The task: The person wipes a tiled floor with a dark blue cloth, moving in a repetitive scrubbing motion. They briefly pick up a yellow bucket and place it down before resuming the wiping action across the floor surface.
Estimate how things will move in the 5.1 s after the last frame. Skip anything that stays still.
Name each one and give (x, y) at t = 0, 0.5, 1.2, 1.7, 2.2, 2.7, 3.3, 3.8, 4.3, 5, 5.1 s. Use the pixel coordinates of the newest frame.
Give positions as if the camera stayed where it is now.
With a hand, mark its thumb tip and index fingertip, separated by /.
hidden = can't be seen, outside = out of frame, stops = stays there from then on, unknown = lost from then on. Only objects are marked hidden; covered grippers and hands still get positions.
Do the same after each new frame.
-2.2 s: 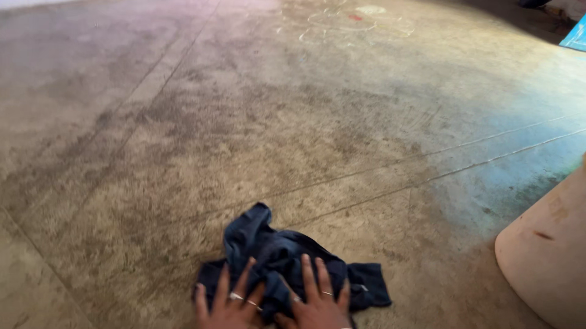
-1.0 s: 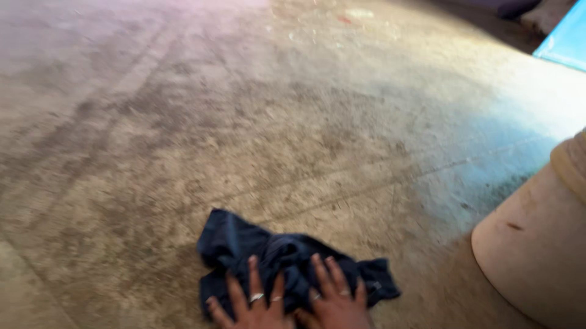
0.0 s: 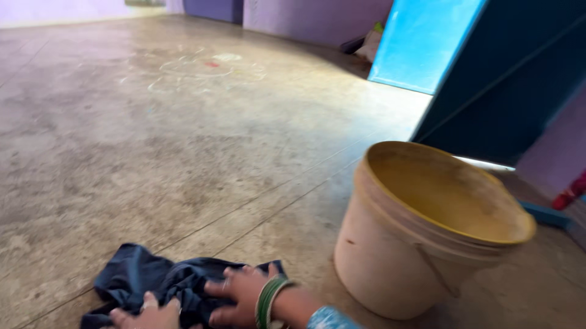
yellow plastic bucket: (423, 233) (423, 233) (368, 205) (355, 228) (205, 215) outside outside outside outside outside outside
left hand: (201, 315)/(179, 294) (371, 196)/(330, 166) (318, 193)/(309, 176) (298, 217)/(291, 189) (107, 221)/(119, 182) outside outside unknown
right hand: (216, 319)/(212, 285) (399, 176)/(395, 154) (469, 207)/(479, 179) (455, 197)/(450, 173) (313, 162)/(311, 139) outside/(0, 150) outside outside outside outside outside

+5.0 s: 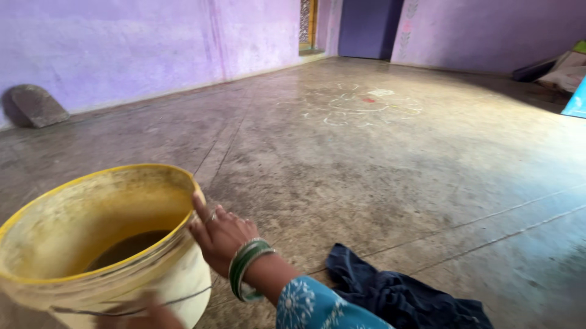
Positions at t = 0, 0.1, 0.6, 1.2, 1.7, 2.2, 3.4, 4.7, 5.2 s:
dark blue cloth: (403, 297) (403, 297) (403, 297) (388, 287) (411, 326) (449, 303) (448, 285) (467, 262) (482, 303)
left hand: (168, 261)/(133, 251) (225, 259)/(188, 239) (383, 286)/(363, 248) outside/(367, 300) outside (442, 321)/(422, 287) (434, 300)/(418, 269) (451, 274)/(435, 246) unknown
right hand: (193, 224)/(200, 194) (213, 238)/(212, 205) (385, 249)/(375, 223) (411, 321)/(396, 286) outside outside/(459, 296) (469, 309)/(455, 277) (477, 280)/(465, 254) outside/(478, 314)

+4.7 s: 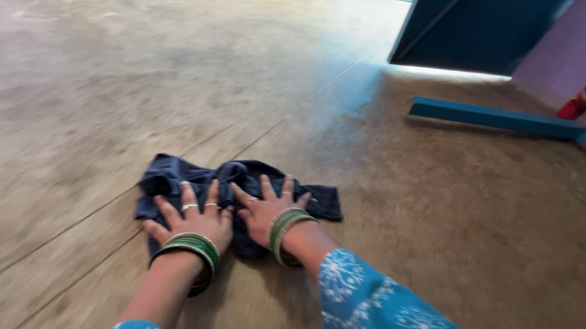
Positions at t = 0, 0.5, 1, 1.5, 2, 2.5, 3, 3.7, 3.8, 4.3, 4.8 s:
dark blue cloth: (233, 196) (265, 234) (298, 271) (296, 210) (290, 184) (271, 175) (285, 154) (270, 124) (270, 123) (261, 129) (251, 101)
right hand: (239, 218)/(231, 187) (275, 273)/(267, 246) (305, 309)/(293, 277) (310, 238)/(297, 203) (302, 204)/(290, 178) (295, 195)/(284, 173) (300, 170)/(290, 158) (290, 129)/(271, 123) (290, 128)/(271, 123) (278, 128)/(262, 119) (266, 117)/(248, 107)

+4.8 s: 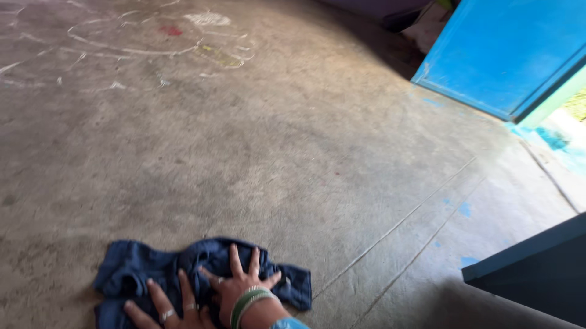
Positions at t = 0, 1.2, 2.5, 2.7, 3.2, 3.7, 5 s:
dark blue cloth: (200, 279) outside (344, 319) outside outside outside outside
left hand: (204, 297)/(180, 275) outside outside/(335, 318) outside outside outside outside
right hand: (211, 314)/(198, 274) outside outside/(344, 308) outside/(358, 323) outside outside outside

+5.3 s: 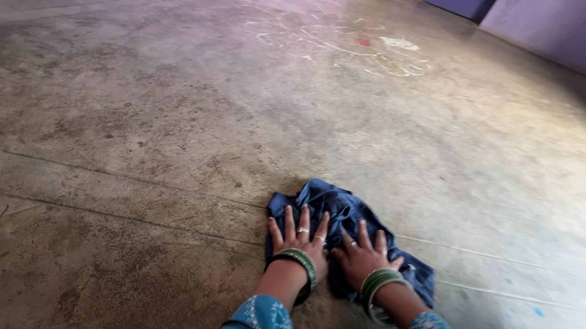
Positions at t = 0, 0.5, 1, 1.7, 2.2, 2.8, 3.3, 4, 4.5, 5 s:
dark blue cloth: (341, 233) (334, 256) (380, 225) (376, 289) (373, 250) (291, 226) (272, 259) (155, 196) (141, 265) (6, 202)
left hand: (328, 259)/(326, 218) (330, 288)/(328, 244) (367, 253)/(373, 211) (363, 324)/(384, 281) (361, 266)/(367, 227) (273, 240)/(278, 200) (247, 301)/(250, 249) (125, 218)/(126, 176) (113, 306)/(90, 278) outside
right hand: (334, 259)/(343, 237) (342, 293)/(352, 264) (376, 251)/(390, 231) outside/(387, 313) (365, 278)/(377, 252) (288, 254)/(300, 226) (278, 304)/(287, 272) (157, 224)/(177, 198) (183, 286)/(182, 265) (8, 235)/(38, 201)

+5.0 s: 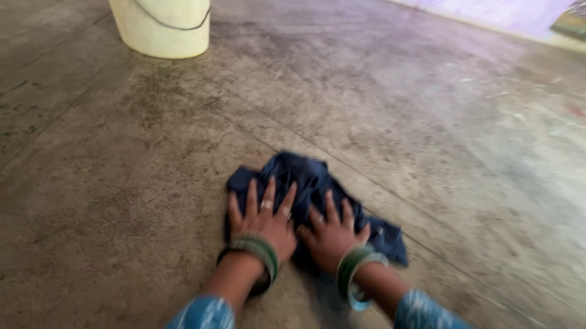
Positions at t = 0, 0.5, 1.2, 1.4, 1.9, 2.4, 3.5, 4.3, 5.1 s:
dark blue cloth: (307, 203) (295, 243) (239, 189) (238, 189) (316, 314) (294, 253) (377, 299) (391, 237) (429, 260)
left hand: (292, 225)/(290, 185) (281, 271)/(282, 225) (222, 214)/(222, 173) (221, 212)/(221, 172) outside/(301, 308) (281, 286)/(283, 247) outside/(372, 300) (381, 266)/(381, 227) (415, 292)/(424, 260)
right hand: (300, 229)/(310, 205) (297, 279)/(304, 248) (228, 218)/(242, 189) (230, 218)/(242, 187) outside/(313, 318) (300, 297)/(305, 255) outside/(381, 317) (394, 281)/(394, 246) (433, 304)/(431, 267)

